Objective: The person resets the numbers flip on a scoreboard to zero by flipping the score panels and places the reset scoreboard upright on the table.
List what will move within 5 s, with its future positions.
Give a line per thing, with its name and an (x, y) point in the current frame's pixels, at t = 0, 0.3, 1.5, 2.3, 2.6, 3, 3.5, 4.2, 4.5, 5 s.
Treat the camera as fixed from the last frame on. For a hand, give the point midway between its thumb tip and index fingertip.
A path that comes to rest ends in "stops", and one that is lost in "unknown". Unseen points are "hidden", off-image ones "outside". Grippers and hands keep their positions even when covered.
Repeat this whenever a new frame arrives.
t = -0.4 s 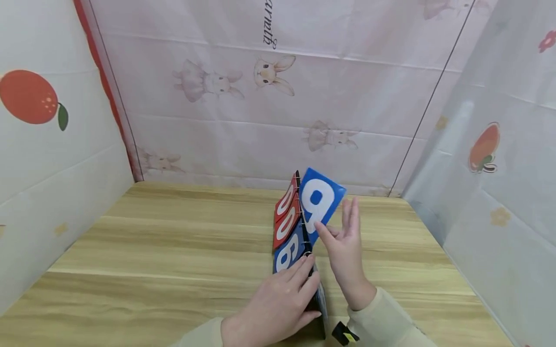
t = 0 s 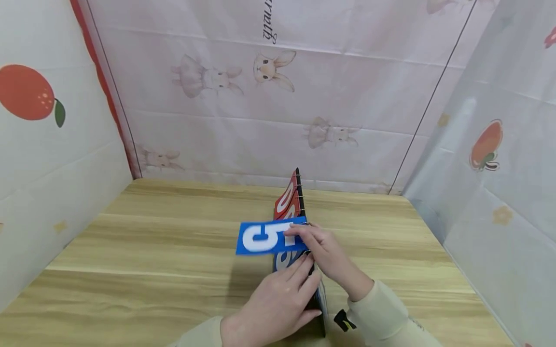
blue number card 5/6: (271, 236) (286, 252) (286, 252) hidden hidden hidden hidden hidden hidden hidden
blue number card 4/5: hidden hidden (278, 221) (288, 251) (288, 251) (288, 251) (288, 251) hidden hidden hidden
blue number card 3/4: hidden hidden hidden hidden (317, 241) (328, 236) (327, 222) (289, 249) stops
right hand: (290, 231) (312, 219) (306, 230) (309, 246) (313, 242) (327, 234) (327, 221) (314, 222) (311, 243) (309, 243)

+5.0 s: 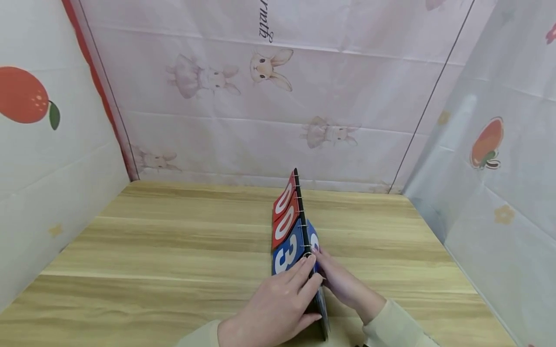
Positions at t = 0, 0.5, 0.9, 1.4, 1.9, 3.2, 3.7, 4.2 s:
blue number card 2/3: (314, 240) (322, 242) (323, 227) (323, 217) (276, 220) (287, 251) (287, 251) hidden
blue number card 1/2: hidden hidden hidden hidden hidden (317, 241) (327, 220) (277, 247)
right hand: (307, 244) (320, 237) (327, 221) (322, 218) (310, 217) (316, 244) (328, 220) (304, 222)

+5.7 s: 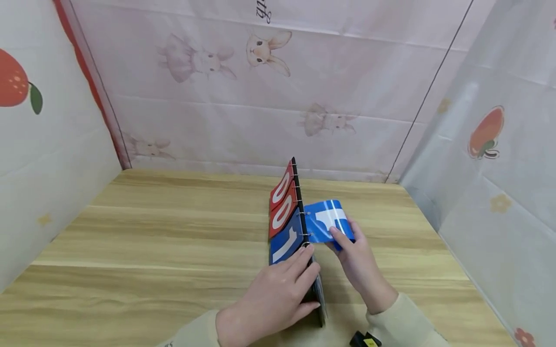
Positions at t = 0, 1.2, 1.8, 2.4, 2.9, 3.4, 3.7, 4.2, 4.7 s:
blue number card 0/1: (328, 222) (282, 247) (289, 251) stops
blue number card 8/9: hidden hidden hidden (352, 277) (273, 257) (266, 269) (265, 273) (266, 273) (269, 269)
left hand: (316, 286) (317, 288) (312, 223) (309, 224) stops
right hand: (331, 219) (304, 220) (315, 277) (351, 252) (302, 286) (292, 288) (293, 287) (293, 285) (291, 279)

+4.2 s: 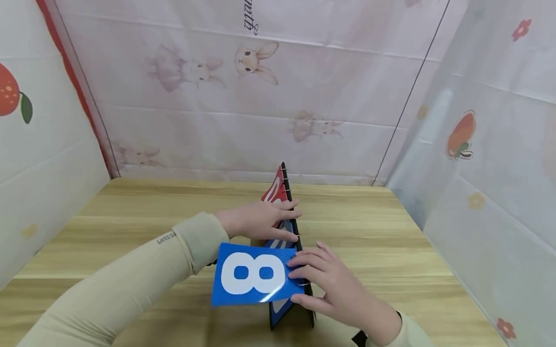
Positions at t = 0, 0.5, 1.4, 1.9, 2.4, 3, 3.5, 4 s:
blue number card 8/9: (256, 275) (260, 270) (285, 285) (285, 285) (285, 285) hidden hidden hidden
blue number card 7/8: hidden hidden hidden (342, 256) (284, 235) (275, 286) (284, 283) (284, 283)
right hand: (283, 285) (281, 280) (308, 270) (337, 268) (296, 266) (283, 292) (303, 277) (325, 277)

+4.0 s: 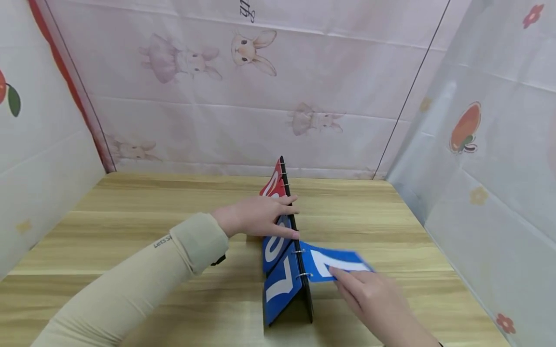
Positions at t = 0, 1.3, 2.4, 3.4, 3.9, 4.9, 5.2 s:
blue number card 6/7: (334, 264) (279, 285) (279, 285) hidden hidden hidden hidden
blue number card 5/6: hidden hidden (332, 232) (282, 287) stops
blue number card 4/5: hidden hidden hidden hidden hidden (350, 251) (308, 236)
right hand: (322, 276) (298, 269) (311, 274) (292, 283) (301, 281) (342, 267) (302, 279)

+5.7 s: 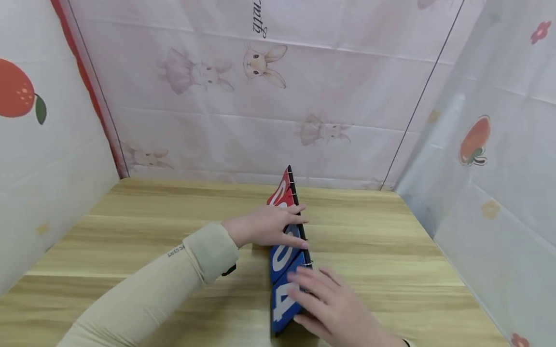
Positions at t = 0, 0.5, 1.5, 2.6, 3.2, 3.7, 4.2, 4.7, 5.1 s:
blue number card 3/4: hidden hidden (326, 236) (287, 296) (287, 296) (287, 296) hidden hidden hidden
blue number card 2/3: hidden hidden hidden hidden (330, 278) (303, 252) (275, 297) (292, 293) (292, 293)
right hand: (289, 300) (310, 281) (308, 280) (309, 281) (324, 293) (307, 283) (289, 298) (315, 282) (324, 283)

